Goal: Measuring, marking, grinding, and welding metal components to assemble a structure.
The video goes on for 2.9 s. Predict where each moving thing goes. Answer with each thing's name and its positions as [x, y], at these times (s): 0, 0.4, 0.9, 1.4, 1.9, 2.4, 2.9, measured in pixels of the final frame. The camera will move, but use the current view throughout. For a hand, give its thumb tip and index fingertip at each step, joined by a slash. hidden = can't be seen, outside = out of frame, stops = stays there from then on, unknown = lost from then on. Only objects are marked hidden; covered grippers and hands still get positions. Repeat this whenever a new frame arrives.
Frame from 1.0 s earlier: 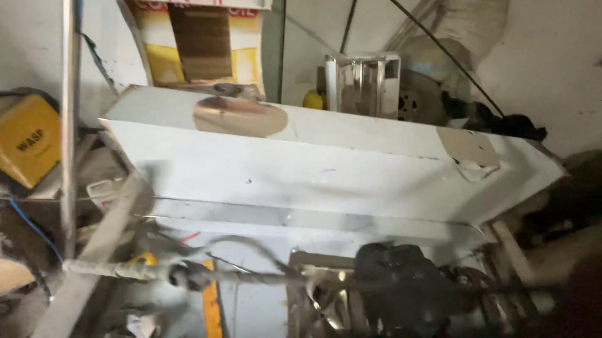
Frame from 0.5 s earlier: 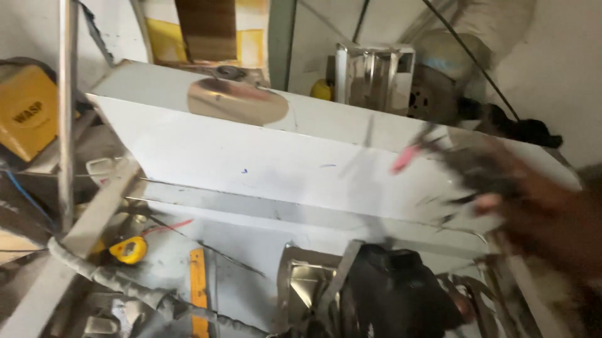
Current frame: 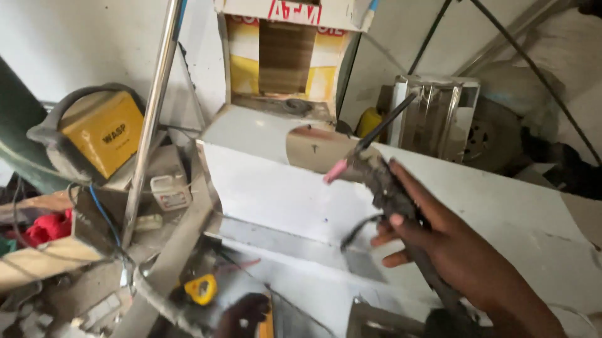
TIG welding torch with pink nozzle: [395, 202] [346, 176] [346, 176] [360, 178] [377, 235] outside outside
left hand: [252, 301]/[258, 293] [246, 221]/[254, 220] [300, 149]/[314, 137] [318, 144]/[319, 147] [310, 176]/[311, 170] [297, 275]/[301, 272] outside
right hand: [392, 215]/[397, 165] [343, 174]/[357, 140] [340, 172]/[363, 149] [357, 177]/[384, 150] [370, 234]/[397, 204] outside outside

